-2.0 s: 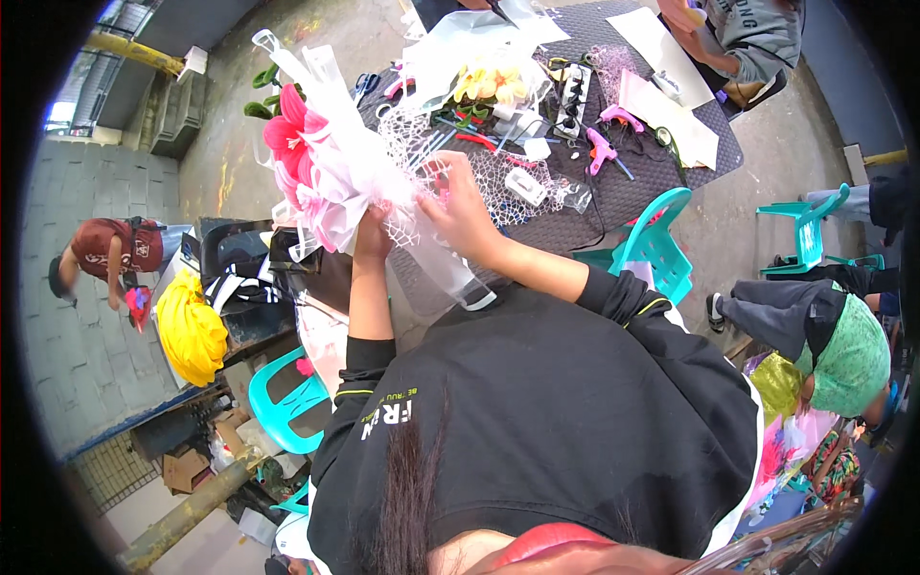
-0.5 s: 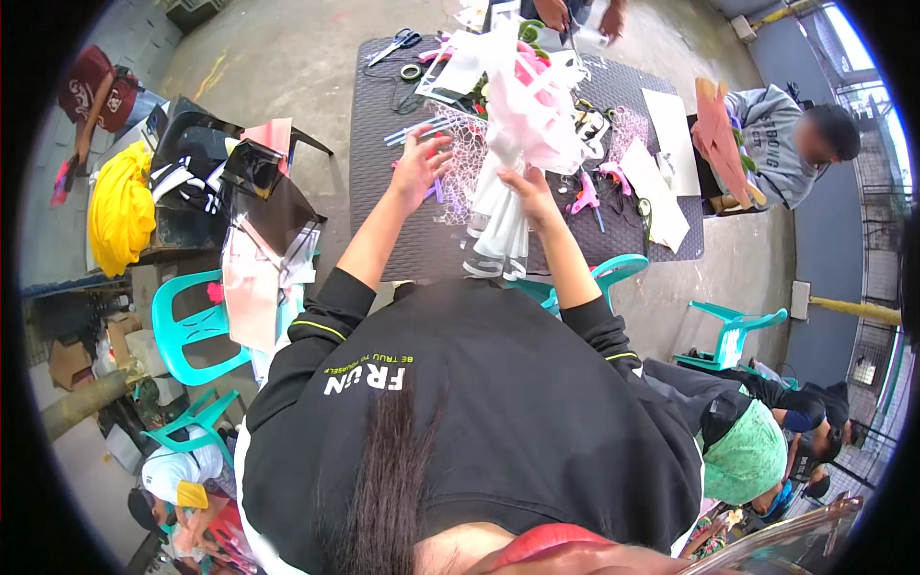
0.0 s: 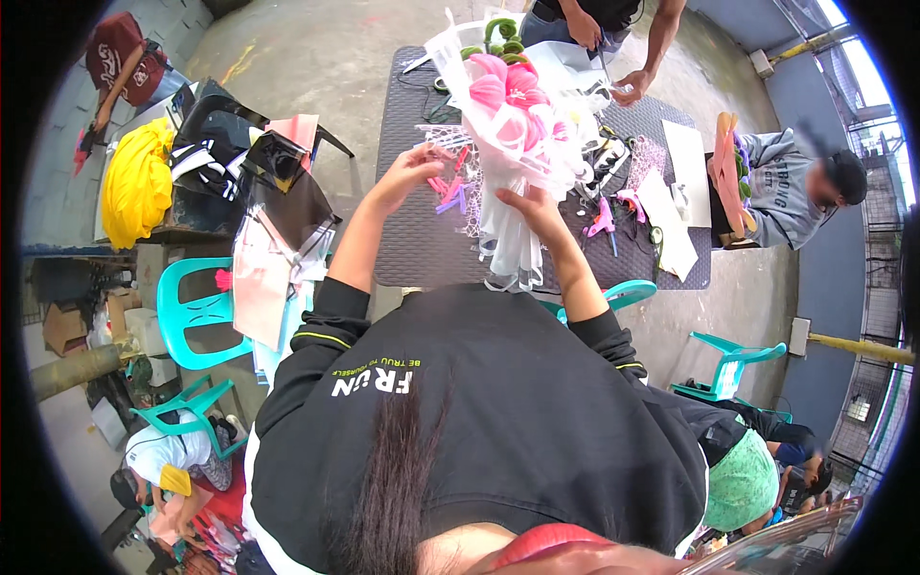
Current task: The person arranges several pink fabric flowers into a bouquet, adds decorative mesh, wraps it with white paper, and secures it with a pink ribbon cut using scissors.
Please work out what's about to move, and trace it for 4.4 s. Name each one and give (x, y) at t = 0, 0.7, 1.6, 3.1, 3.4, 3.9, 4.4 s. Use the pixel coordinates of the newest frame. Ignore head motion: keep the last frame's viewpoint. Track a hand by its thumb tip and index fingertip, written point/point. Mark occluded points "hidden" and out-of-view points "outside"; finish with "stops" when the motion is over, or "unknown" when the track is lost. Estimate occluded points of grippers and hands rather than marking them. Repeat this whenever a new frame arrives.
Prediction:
pink flower bouquet in white wrap: (515, 137) (464, 134) (560, 160) (624, 197) (630, 197) (616, 181) (437, 174)
white decorative mesh sheet: (463, 172) (457, 206) (503, 222) (557, 205) (556, 175) (480, 169) (395, 233)
left hand: (444, 170)/(449, 151) (454, 181)/(466, 168) (541, 203)/(555, 197) (540, 172)/(538, 165) (545, 140)/(540, 134) (431, 137)/(436, 143) (355, 234)/(356, 236)
right hand: (498, 195)/(507, 165) (467, 189)/(472, 173) (543, 205)/(555, 190) (599, 234)/(609, 220) (606, 233)/(617, 217) (587, 220)/(600, 200) (443, 222)/(461, 211)

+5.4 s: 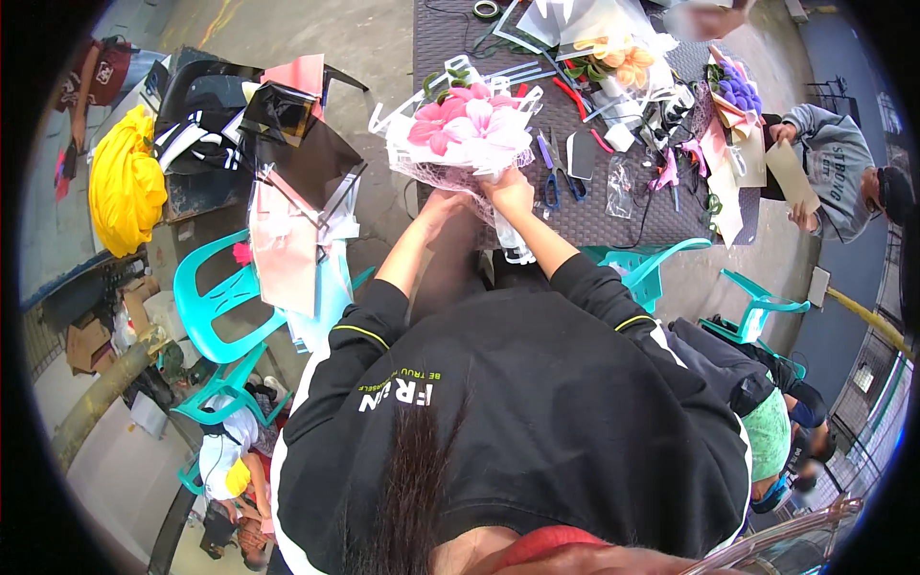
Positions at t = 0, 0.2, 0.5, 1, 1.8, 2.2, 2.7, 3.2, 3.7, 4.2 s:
pink flower bouquet in white wrap: (467, 137) (468, 144) (464, 151) (467, 153) (469, 156) (468, 156) (457, 154) (466, 148) (520, 134) (529, 133)
white decorative mesh sheet: (448, 183) (454, 186) (451, 191) (452, 196) (438, 197) (441, 189) (428, 194) (431, 188) (517, 159) (514, 159)
left hand: (466, 195)/(467, 187) (470, 186)/(468, 176) (465, 184)/(466, 177) (489, 197)/(468, 181) (481, 195)/(477, 187) (494, 195)/(487, 185) (474, 193)/(466, 184) (478, 191)/(464, 175) (518, 173)/(509, 162) (511, 178)/(491, 160)
right hand: (482, 183)/(503, 174) (481, 189)/(501, 179) (480, 198)/(497, 186) (481, 201)/(492, 191) (495, 197)/(505, 190) (494, 200)/(500, 185) (510, 194)/(510, 178) (524, 157)/(520, 158) (572, 182)/(577, 174) (586, 175)/(603, 158)

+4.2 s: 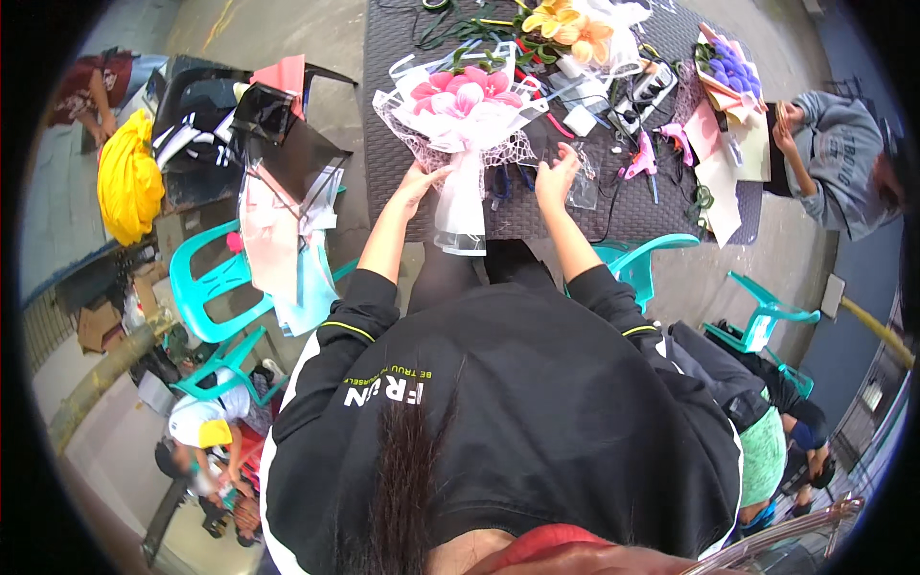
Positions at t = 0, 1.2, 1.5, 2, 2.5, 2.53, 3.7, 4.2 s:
pink flower bouquet in white wrap: (463, 122) (444, 121) stops
pale pink wrapping paper sheets: (270, 244) (270, 244) (283, 243) (248, 265) (238, 265) (237, 264) (230, 239) (227, 230)
left hand: (452, 169)/(441, 151) (301, 255)/(303, 254) (299, 287)/(311, 290) (256, 278)/(256, 281) (240, 270)/(239, 279) (240, 268)/(237, 277) (229, 251)/(215, 263) (225, 245)/(212, 253)
right hand: (542, 164)/(562, 144) (319, 249)/(315, 245) (298, 262)/(297, 264) (306, 264)/(297, 260) (305, 235)/(295, 232) (305, 233)/(295, 230) (291, 228)/(271, 222) (280, 229)/(267, 230)

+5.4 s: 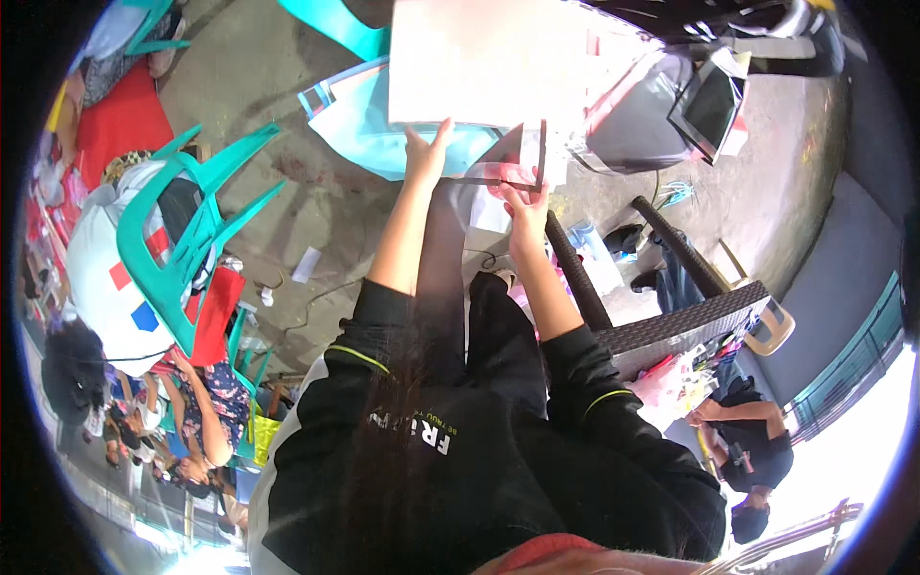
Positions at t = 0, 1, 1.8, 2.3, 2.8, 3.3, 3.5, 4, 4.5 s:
pale pink wrapping paper sheets: (486, 60) (471, 68) (541, 71) stops
pink ribbon roll in clear plastic: (506, 181) (507, 173) (629, 325) (616, 448) (590, 445) (585, 437) (586, 430) (593, 424) (595, 425)
left hand: (447, 122)/(412, 122) (407, 92)/(401, 88) (636, 319)/(648, 285) (638, 441)/(637, 437) (606, 434)/(611, 433) (607, 424)/(613, 426) (616, 422)/(622, 424) (621, 424)/(624, 427) (606, 428)/(622, 425)
right hand: (502, 188)/(533, 169) (494, 187)/(525, 160) (625, 355)/(639, 314) (605, 459)/(618, 445) (573, 451)/(588, 447) (568, 440)/(582, 443) (571, 433)/(584, 435) (586, 433)/(586, 425) (590, 434)/(588, 427)

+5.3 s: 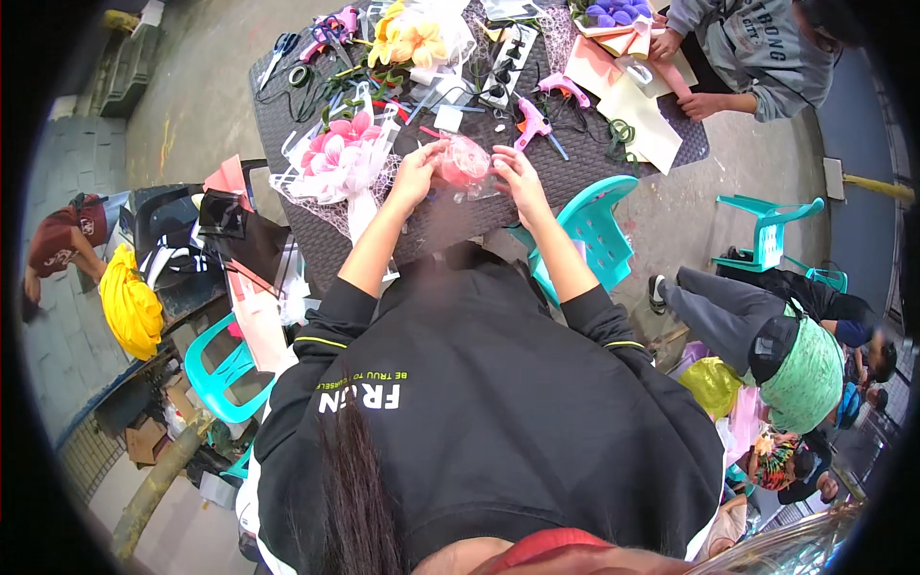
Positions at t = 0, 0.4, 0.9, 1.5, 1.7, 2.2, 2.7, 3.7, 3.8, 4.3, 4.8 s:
pink ribbon roll in clear plastic: (463, 162) (469, 153) (439, 152) (370, 186) (349, 193) (334, 204) (335, 188) (283, 220) (297, 224) (288, 229) (284, 226)
left hand: (440, 162)/(448, 143) (442, 151)/(444, 122) (431, 170)/(412, 144) (348, 230)/(319, 211) (313, 228)/(294, 203) (264, 215)/(259, 204) (257, 189)/(266, 181) (286, 240)/(271, 260) (293, 242)/(281, 263) (258, 228)/(250, 224) (239, 193)/(253, 193)
right hand: (497, 163)/(493, 155) (498, 163)/(498, 160) (465, 169)/(477, 163) (396, 207)/(413, 147) (387, 217)/(406, 169) (399, 193)/(407, 178) (405, 187)/(411, 170) (343, 220)/(361, 151) (330, 223)/(345, 169) (337, 215)/(341, 189) (337, 233)/(350, 216)

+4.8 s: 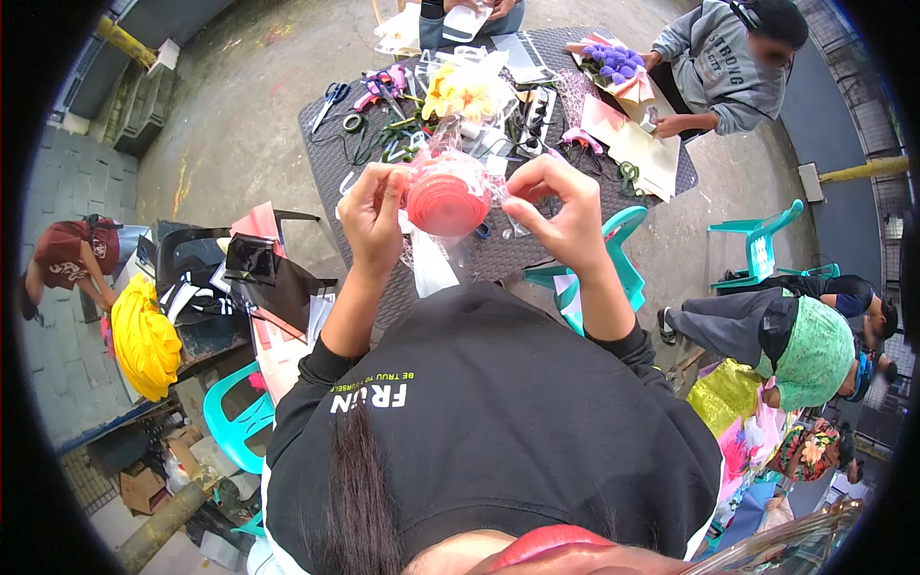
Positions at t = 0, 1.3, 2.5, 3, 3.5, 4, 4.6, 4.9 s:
pink ribbon roll in clear plastic: (447, 198) (465, 209) (466, 229) (464, 210) (483, 205) (481, 190) (478, 213) (489, 214)
left hand: (397, 171)/(404, 176) (449, 219)/(473, 207) (433, 213)/(461, 183) (426, 198)/(457, 184) (411, 194)/(429, 201) (417, 187)/(432, 185) (426, 172)/(431, 192) (418, 165)/(439, 182)
right hand: (508, 198)/(516, 189) (504, 192)/(518, 177) (545, 190)/(539, 206) (526, 247)/(529, 227) (558, 190)/(561, 186) (543, 186)/(544, 188) (520, 170)/(519, 165) (532, 151)/(529, 166)

